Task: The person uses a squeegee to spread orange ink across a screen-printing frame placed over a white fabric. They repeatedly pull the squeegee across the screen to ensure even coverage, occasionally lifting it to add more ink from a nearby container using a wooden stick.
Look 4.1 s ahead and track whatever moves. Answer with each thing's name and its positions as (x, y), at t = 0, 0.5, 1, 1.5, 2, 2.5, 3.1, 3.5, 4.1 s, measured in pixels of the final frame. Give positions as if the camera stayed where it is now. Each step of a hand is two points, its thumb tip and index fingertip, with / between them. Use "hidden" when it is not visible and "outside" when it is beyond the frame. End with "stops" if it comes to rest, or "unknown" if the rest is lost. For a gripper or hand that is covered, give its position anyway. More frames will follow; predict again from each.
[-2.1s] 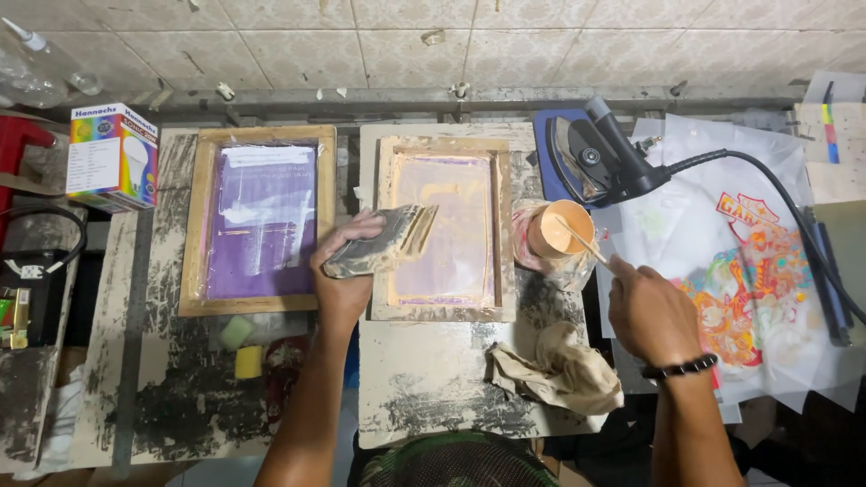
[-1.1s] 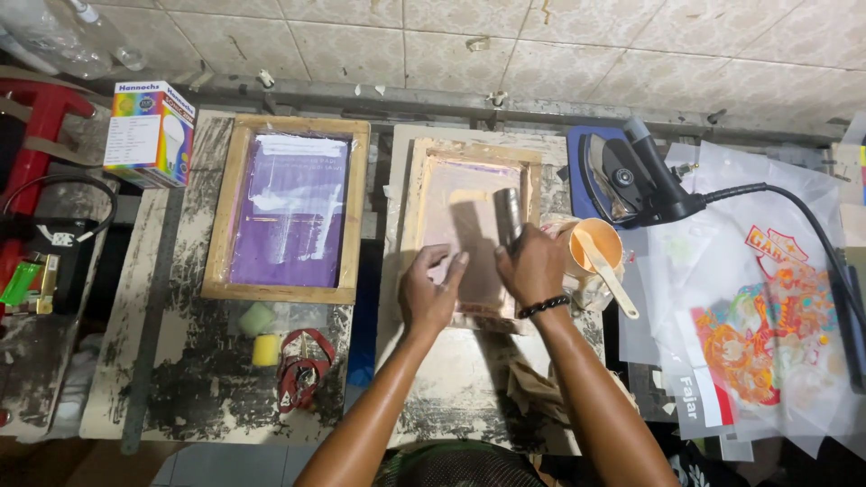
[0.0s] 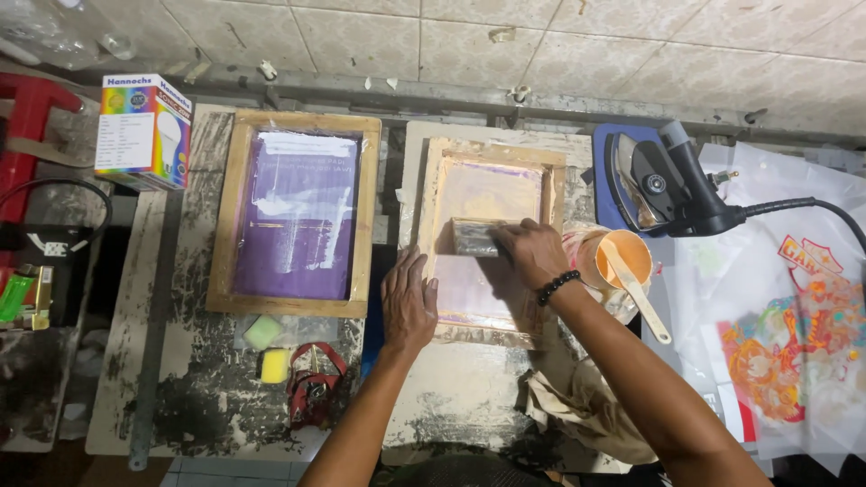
ink-stained squeegee: (484, 238) (479, 240) (481, 250) (479, 247) (483, 250) (480, 229) (482, 249) (483, 205) (480, 238)
right hand: (499, 244)/(500, 242) (500, 241)/(497, 243) (504, 249)/(500, 250) (495, 252)/(492, 251) (504, 254)/(499, 253) (503, 238)/(500, 238) (506, 252)/(502, 253) (507, 213)/(506, 214) (490, 251)/(490, 247)

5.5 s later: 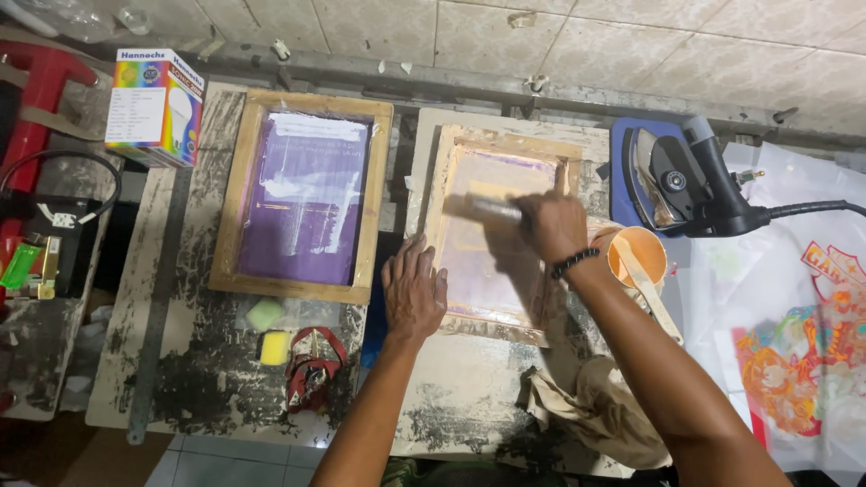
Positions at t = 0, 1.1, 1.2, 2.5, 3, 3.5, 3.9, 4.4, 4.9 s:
ink-stained squeegee: (498, 210) (495, 235) (501, 185) (501, 167) (489, 226) (494, 237) (484, 224) (490, 206) (498, 166)
right hand: (527, 216)/(518, 212) (518, 239)/(514, 236) (526, 194)/(522, 190) (522, 178)/(519, 172) (515, 232)/(512, 233) (519, 246)/(509, 235) (508, 230)/(506, 233) (507, 214)/(501, 213) (525, 175)/(524, 178)

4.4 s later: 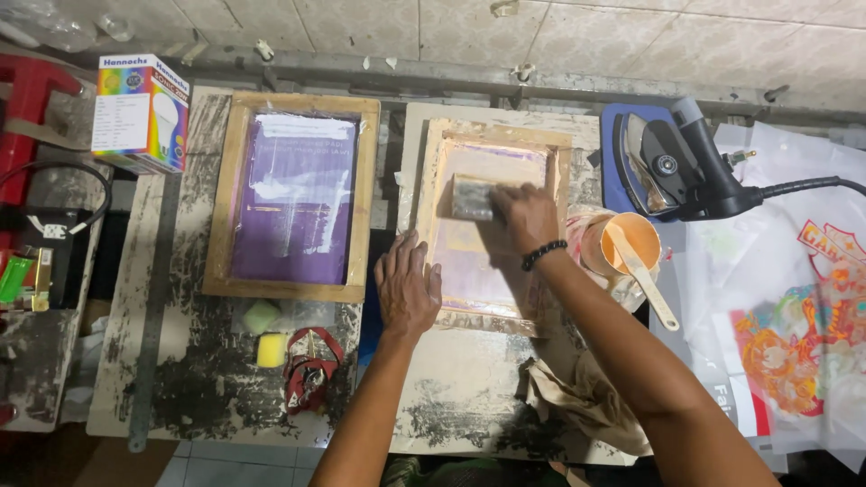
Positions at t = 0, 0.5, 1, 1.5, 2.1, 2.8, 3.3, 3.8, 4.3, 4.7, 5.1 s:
ink-stained squeegee: (482, 199) (489, 158) (482, 218) (485, 215) (481, 239) (487, 160) (479, 222) (483, 210) (475, 253) (476, 209) (488, 157)
right hand: (499, 206)/(493, 205) (517, 166)/(516, 169) (506, 223)/(504, 226) (513, 221)/(508, 221) (507, 248)/(506, 245) (509, 175)/(510, 169) (506, 230)/(502, 226) (513, 217)/(504, 211) (502, 259)/(497, 257) (487, 219)/(485, 215) (515, 171)/(510, 161)

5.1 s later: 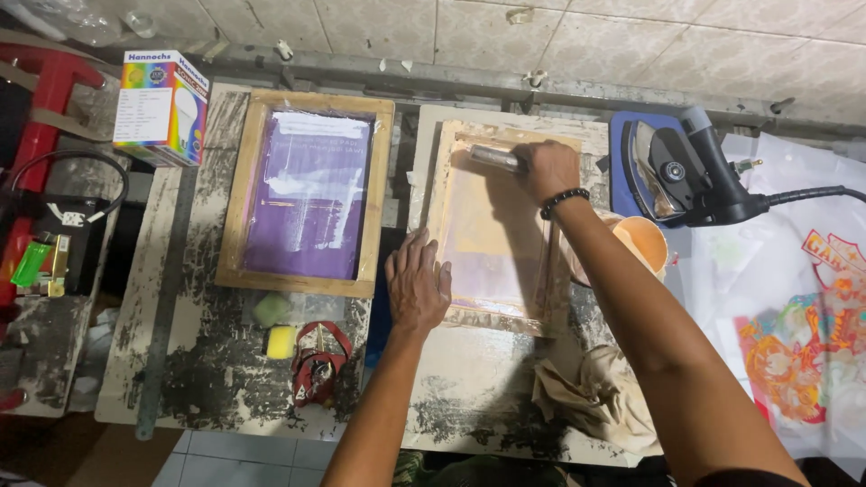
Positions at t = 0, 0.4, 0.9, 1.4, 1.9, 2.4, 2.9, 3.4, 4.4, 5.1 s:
ink-stained squeegee: (498, 158) (482, 260) (488, 246) (487, 219) (486, 211) (492, 182) (494, 182) (500, 157) (488, 236) (489, 214)
right hand: (524, 172)/(519, 162) (514, 265)/(509, 263) (512, 249)/(508, 248) (510, 218)/(508, 225) (502, 219)/(496, 221) (516, 193)/(520, 191) (512, 190)/(508, 191) (524, 171)/(525, 167) (515, 236)/(514, 241) (516, 219)/(509, 219)

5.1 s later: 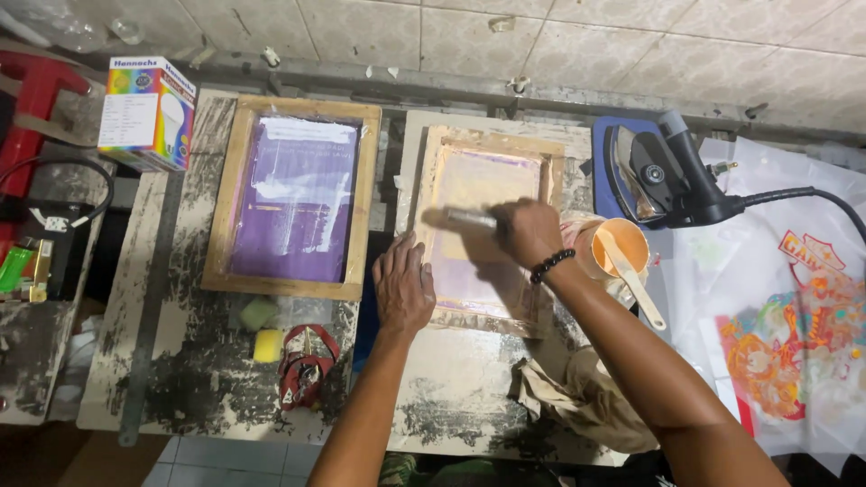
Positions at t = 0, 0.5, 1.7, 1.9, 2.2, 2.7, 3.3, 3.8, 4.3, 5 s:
ink-stained squeegee: (475, 219) (476, 207) (482, 195) (482, 173) (479, 243) (475, 228) (473, 253) (473, 247) (472, 235) (482, 206)
right hand: (502, 224)/(495, 224) (503, 215)/(501, 220) (509, 203)/(507, 204) (507, 178)/(503, 179) (501, 242)/(504, 251) (499, 235)/(498, 237) (502, 261)/(502, 258) (499, 249)/(494, 249) (496, 242)/(495, 245) (507, 212)/(503, 214)

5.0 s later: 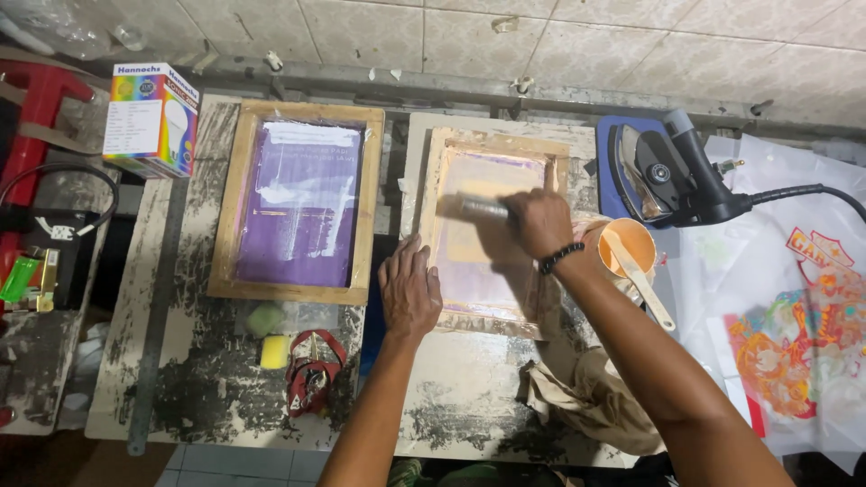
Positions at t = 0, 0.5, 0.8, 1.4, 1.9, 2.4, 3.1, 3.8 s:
ink-stained squeegee: (487, 208) (479, 264) (482, 197) (486, 183) (496, 225) (497, 221) (489, 193) (484, 181)
right hand: (512, 214)/(508, 216) (504, 265)/(502, 267) (504, 200)/(499, 202) (510, 188)/(508, 188) (510, 251)/(510, 234) (510, 247)/(511, 230) (516, 204)/(509, 198) (511, 190)/(508, 189)

